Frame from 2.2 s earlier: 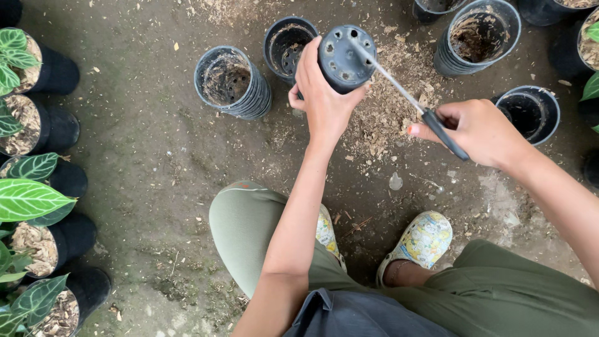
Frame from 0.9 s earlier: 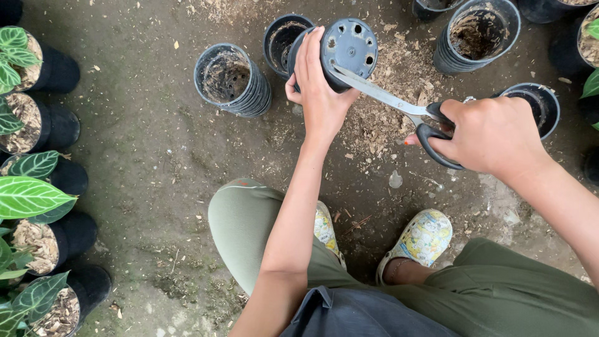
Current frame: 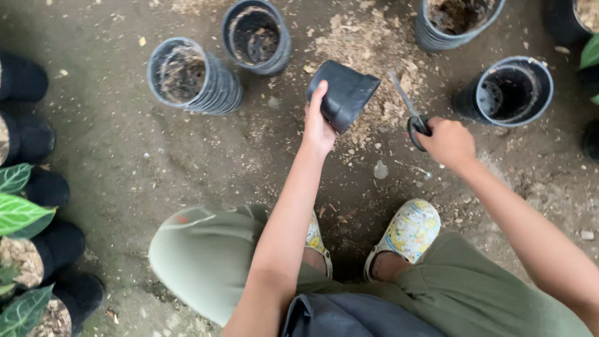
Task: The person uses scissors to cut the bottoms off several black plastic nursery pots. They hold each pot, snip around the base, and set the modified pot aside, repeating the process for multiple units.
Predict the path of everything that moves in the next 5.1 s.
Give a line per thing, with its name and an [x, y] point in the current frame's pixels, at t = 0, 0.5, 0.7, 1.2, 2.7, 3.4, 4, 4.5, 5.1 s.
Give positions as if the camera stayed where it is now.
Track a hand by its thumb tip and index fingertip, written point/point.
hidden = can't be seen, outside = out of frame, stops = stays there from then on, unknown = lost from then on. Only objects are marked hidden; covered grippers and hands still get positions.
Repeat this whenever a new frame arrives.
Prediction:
black-handled scissors: [412, 112] [408, 133] [410, 120] [410, 120] [410, 120] [410, 120] [410, 120] [410, 120] [380, 127]
black plastic nursery pot: [343, 95] [383, 100] [392, 99] [494, 86] [475, 91] stops
soil-crusted black plastic pot: [461, 11] [461, 11] [461, 11] [461, 11] [461, 11] outside outside [370, 59] [329, 102]
left hand: [322, 83]/[325, 83] [359, 89]/[390, 86] [372, 85]/[405, 84] [421, 90]/[413, 78] [446, 109]/[426, 83] [386, 54]/[368, 37] [392, 36]/[379, 14] [335, 105]/[328, 106] [324, 134]/[318, 137]
right hand: [412, 135]/[429, 133] [409, 128]/[419, 126] [443, 103]/[437, 97] [513, 100]/[551, 70] [518, 105]/[533, 93] [437, 33]/[443, 29] [436, 19]/[451, 11] [395, 89]/[396, 88] [381, 148]/[399, 139]

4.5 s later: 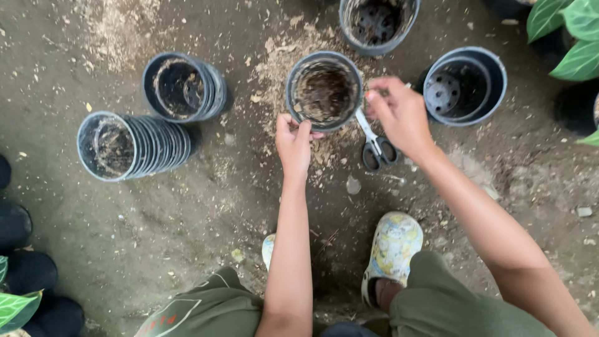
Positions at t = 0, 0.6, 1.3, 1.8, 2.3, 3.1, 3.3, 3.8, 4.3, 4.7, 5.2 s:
black-handled scissors: [371, 138] [365, 129] [353, 149] [329, 136] [329, 135] [326, 135] [326, 143] [335, 133] [332, 145] [336, 134] [335, 139]
soil-crusted black plastic pot: [324, 91] [292, 127] [291, 137] [301, 137] [298, 134] [301, 135] stops
left hand: [307, 120]/[299, 122] [304, 143]/[298, 147] [307, 145]/[301, 151] [309, 148]/[305, 151] [308, 146]/[304, 150] [310, 148]/[305, 151] stops
right hand: [370, 100]/[372, 96] [368, 150]/[388, 138] [360, 155]/[365, 170] [328, 142]/[347, 157] [328, 144]/[353, 156] [326, 147]/[356, 156] [328, 153]/[357, 160] [335, 149]/[364, 154] [335, 154]/[361, 158] [339, 150]/[366, 151] [339, 154]/[368, 156]

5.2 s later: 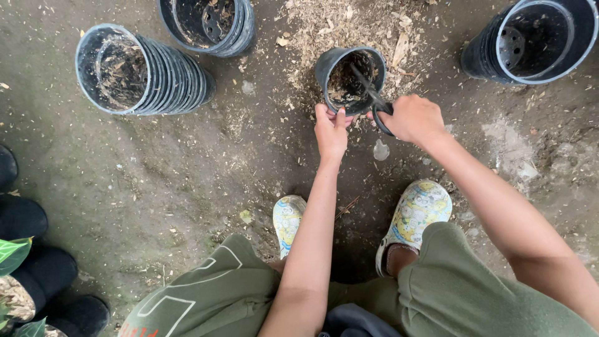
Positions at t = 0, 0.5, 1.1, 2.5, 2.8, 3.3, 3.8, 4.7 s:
black-handled scissors: [373, 95] [371, 104] [362, 106] [362, 108] [362, 107] [368, 103] [376, 90] [373, 94]
right hand: [374, 114]/[404, 120] [365, 118]/[400, 127] [363, 118]/[394, 120] [368, 125]/[393, 122] [370, 125]/[393, 122] [378, 120]/[401, 119] [379, 111]/[409, 117] [376, 111]/[406, 118]

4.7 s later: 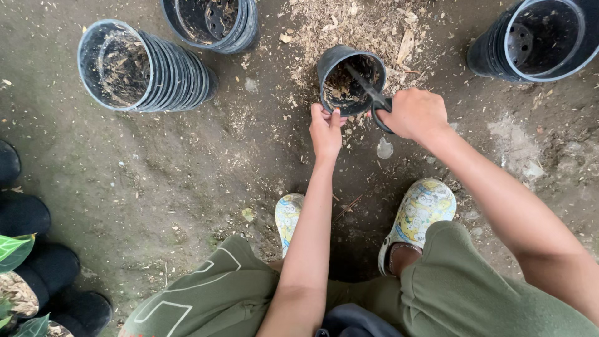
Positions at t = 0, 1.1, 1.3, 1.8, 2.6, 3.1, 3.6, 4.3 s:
black-handled scissors: [373, 94] [374, 93] [370, 104] [388, 92] [396, 91] [385, 98] [383, 117] [360, 102]
soil-crusted black plastic pot: [351, 80] [351, 79] [345, 78] [331, 58] [325, 76] [323, 78] [319, 81] [321, 77]
left hand: [336, 109]/[331, 110] [337, 108]/[331, 112] [330, 105]/[322, 105] [346, 103]/[338, 90] [309, 107]/[312, 105] [312, 110]/[314, 105] [314, 108]/[278, 90] [343, 101]/[297, 69]
right hand: [376, 111]/[406, 118] [376, 117]/[407, 121] [370, 122]/[406, 133] [388, 107]/[393, 126] [396, 106]/[400, 124] [387, 112]/[394, 131] [386, 132]/[402, 148] [362, 115]/[386, 135]

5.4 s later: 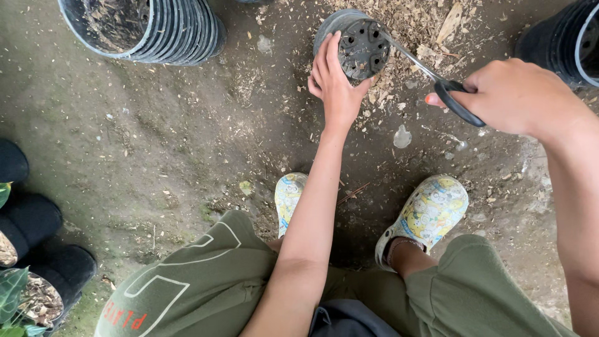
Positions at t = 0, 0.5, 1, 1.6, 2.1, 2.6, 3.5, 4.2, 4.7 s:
black-handled scissors: [432, 78] [433, 82] [462, 74] [393, 98] [388, 81] [414, 73] [399, 77] [397, 67] [389, 65]
soil-crusted black plastic pot: [355, 47] [352, 48] [354, 50] [353, 57] [343, 48] [366, 49] [380, 51] stops
left hand: [373, 82]/[336, 34] [373, 78]/[328, 35] [328, 48]/[326, 53] [335, 48]/[296, 50] [314, 49]/[308, 28] [334, 59]/[332, 48] [351, 61]/[342, 41] [352, 63]/[345, 34] [348, 77]/[335, 43]
right hand: [437, 103]/[489, 120] [435, 109]/[480, 126] [462, 96]/[458, 117] [390, 112]/[402, 131] [386, 98]/[409, 123] [412, 86]/[416, 114] [398, 91]/[406, 116] [390, 77]/[401, 99] [378, 73]/[397, 96]

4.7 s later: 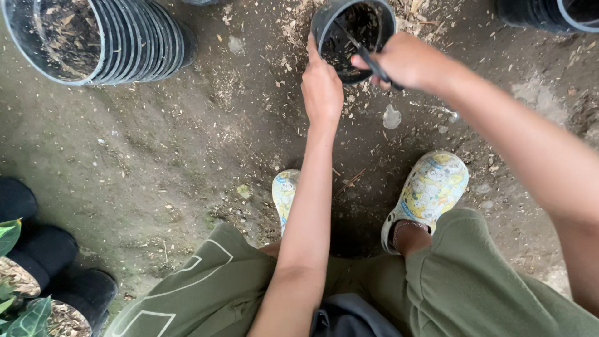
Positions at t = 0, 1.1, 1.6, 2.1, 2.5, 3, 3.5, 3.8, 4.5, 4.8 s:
black-handled scissors: [360, 51] [370, 69] [360, 67] [375, 62] [389, 60] [418, 26] [422, 31] [424, 34] [381, 70] [373, 69]
soil-crusted black plastic pot: [354, 36] [351, 41] [352, 39] [352, 39] [355, 41] [328, 22] [322, 8] [335, 15] [307, 33] [309, 34]
left hand: [323, 70]/[304, 36] [322, 71]/[299, 41] [322, 67]/[300, 39] [322, 73]/[299, 45] [327, 70]/[301, 44] [328, 62]/[303, 27] [344, 49]/[344, 43] [301, 41]/[298, 35] [285, 68]/[285, 67] [287, 67]/[286, 66]
right hand: [349, 62]/[375, 82] [370, 82]/[388, 109] [355, 80]/[376, 101] [373, 78]/[397, 100] [386, 77]/[424, 102] [422, 38]/[418, 74] [425, 50]/[422, 78] [418, 55]/[417, 75] [381, 86]/[386, 104] [385, 71]/[382, 105]

